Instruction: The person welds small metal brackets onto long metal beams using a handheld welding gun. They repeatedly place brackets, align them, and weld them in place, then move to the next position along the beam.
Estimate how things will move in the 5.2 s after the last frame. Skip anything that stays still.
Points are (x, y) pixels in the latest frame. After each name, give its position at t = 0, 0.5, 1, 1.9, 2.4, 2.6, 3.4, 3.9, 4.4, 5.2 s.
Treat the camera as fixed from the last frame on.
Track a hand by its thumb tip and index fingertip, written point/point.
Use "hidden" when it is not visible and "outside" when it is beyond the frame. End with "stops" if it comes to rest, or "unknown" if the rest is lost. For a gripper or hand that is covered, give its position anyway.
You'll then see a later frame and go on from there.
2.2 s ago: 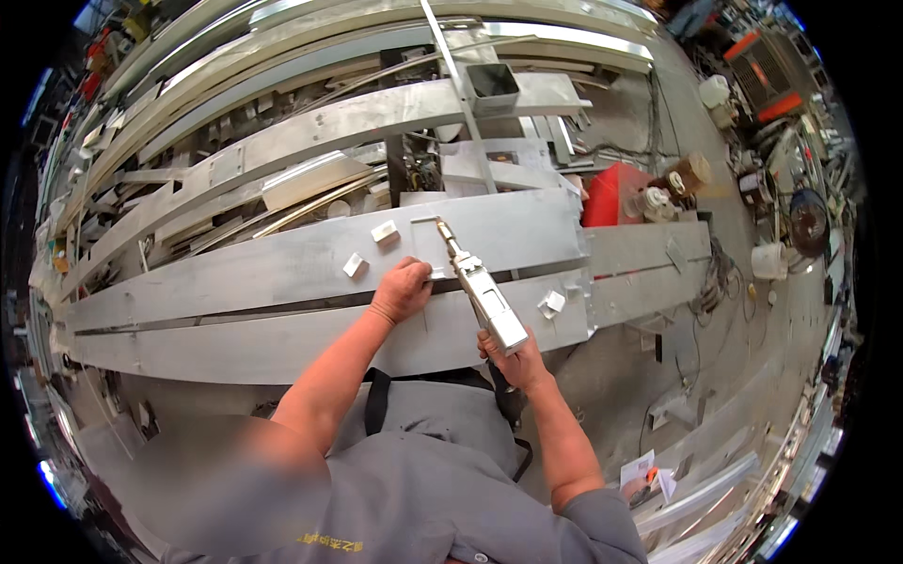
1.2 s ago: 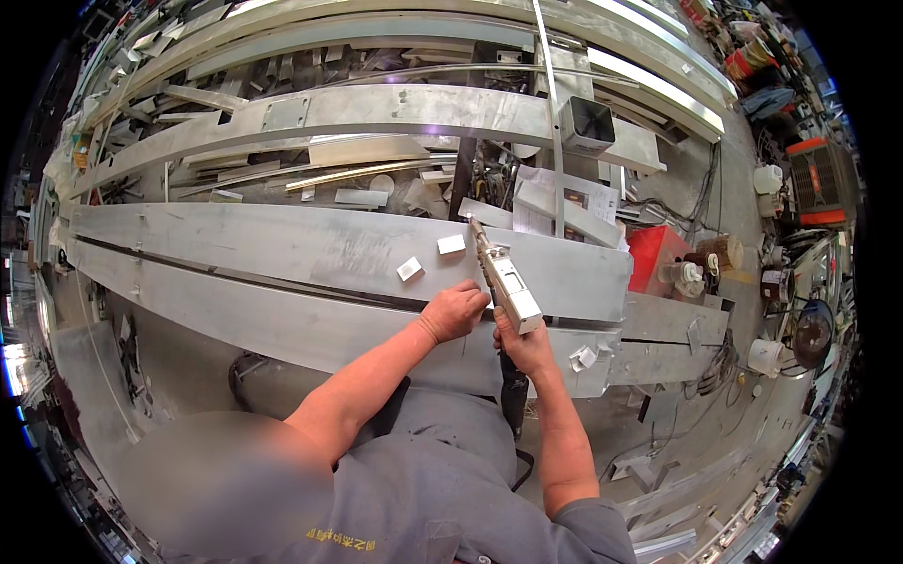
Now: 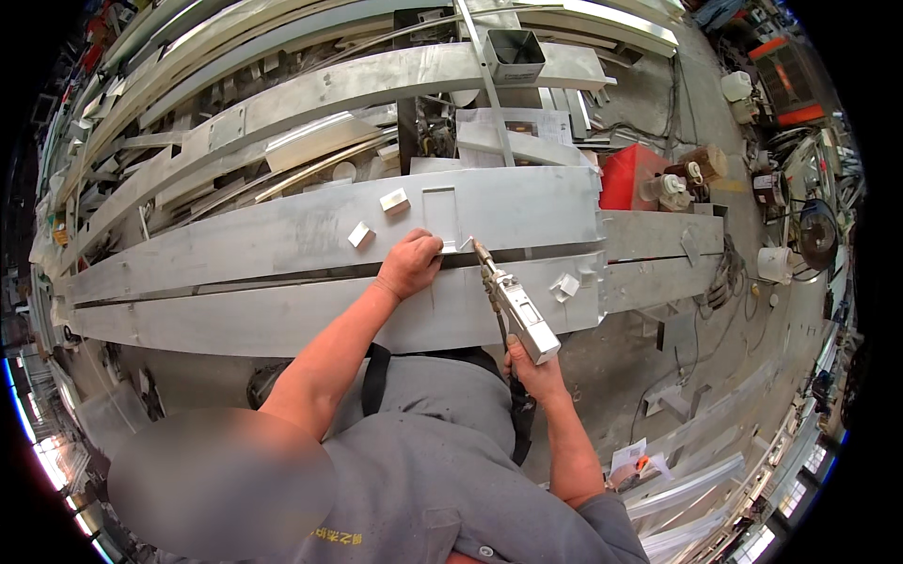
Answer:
handheld welding gun: (519, 313) (510, 318) (509, 316) (518, 311) (522, 326) (514, 334) (436, 396) (459, 384) (500, 364) (510, 323)
small metal angle bracket: (361, 235) (361, 235) (361, 235) (361, 235) (361, 235) (361, 235) (371, 218) (377, 208) (348, 208) (433, 203)
left hand: (436, 256)/(437, 250) (436, 256)/(437, 249) (436, 258)/(437, 250) (438, 257)/(438, 251) (431, 266)/(434, 250) (417, 275)/(416, 258) (389, 232)/(382, 219) (379, 217)/(376, 192) (345, 221)/(345, 191) (420, 205)/(419, 200)
right hand: (505, 341)/(507, 345) (496, 348)/(499, 350) (496, 344)/(498, 341) (506, 339)/(507, 347) (507, 358)/(508, 359) (496, 367)/(500, 365) (407, 418)/(435, 408) (430, 410)/(458, 393) (474, 391)/(497, 377) (484, 357)/(496, 347)

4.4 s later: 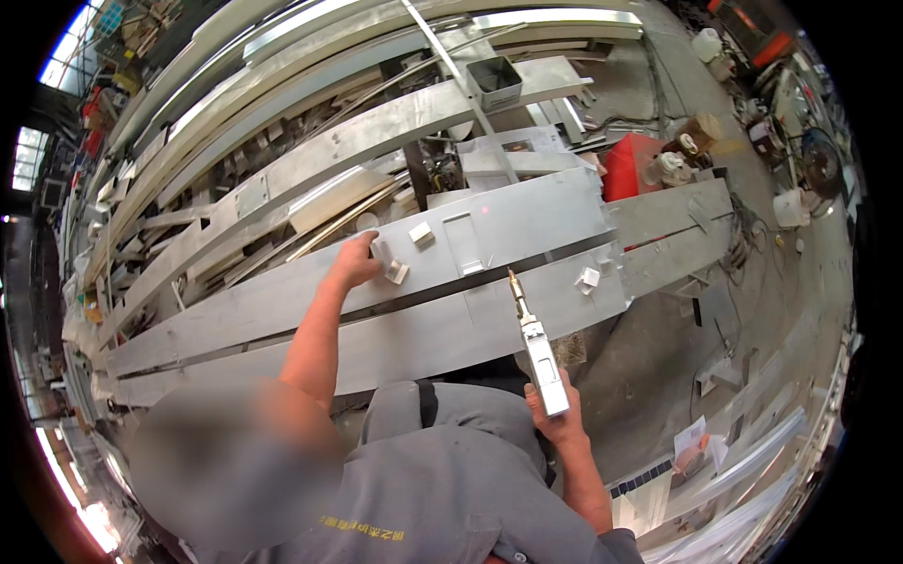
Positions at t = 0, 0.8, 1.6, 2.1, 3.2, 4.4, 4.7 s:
handheld welding gun: (542, 361) (546, 326) (528, 305) (530, 306) (549, 322) (536, 377) (543, 378)
small metal angle bracket: (380, 250) (454, 229) (458, 224) stops
left hand: (379, 261)/(373, 235) (443, 234)/(442, 229) (448, 238)/(449, 231) (450, 238)/(450, 231) (428, 249)/(423, 227) (445, 253)/(436, 225) (465, 285)/(468, 217)
right hand: (522, 390)/(542, 374) (526, 356)/(535, 347) (514, 325)/(526, 319) (515, 325)/(525, 321) (530, 346)/(538, 337) (511, 402)/(533, 383) (516, 401)/(539, 382)

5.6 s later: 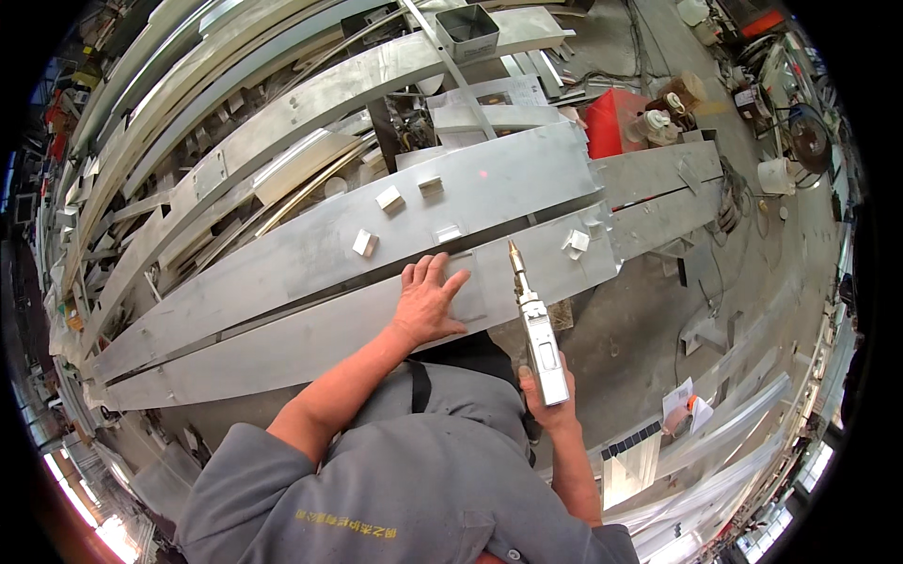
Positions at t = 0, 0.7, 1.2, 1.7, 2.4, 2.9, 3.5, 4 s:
handheld welding gun: (542, 348) (535, 353) (531, 354) (550, 302) (549, 197) stops
small metal angle bracket: (389, 199) (394, 199) (418, 294) (412, 300) (449, 270) (463, 265) stops
left hand: (461, 329)/(466, 272) (394, 210)/(394, 188) (419, 305)/(418, 294) (412, 309)/(411, 298) (448, 283)/(443, 275) (459, 278)/(456, 267) (449, 277)/(446, 265) (450, 274)/(446, 265)
right hand: (516, 372)/(538, 351) (510, 377)/(532, 355) (506, 378)/(529, 354) (527, 329)/(542, 317) (543, 223)/(554, 221) (479, 296)/(488, 279) (482, 294)/(486, 289) (483, 293)/(488, 291)

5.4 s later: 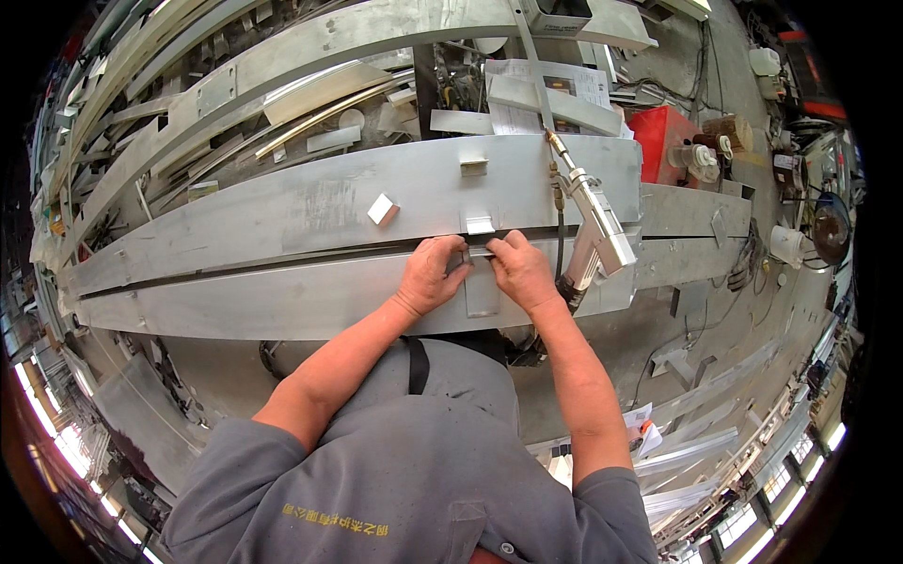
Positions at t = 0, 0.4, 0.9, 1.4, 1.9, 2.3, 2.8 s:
right hand: (495, 258)/(493, 249) (493, 258)/(491, 248) (493, 257)/(490, 249) (493, 255)/(491, 247) (493, 255)/(490, 246) (542, 287)/(565, 280) (574, 238)/(566, 243)

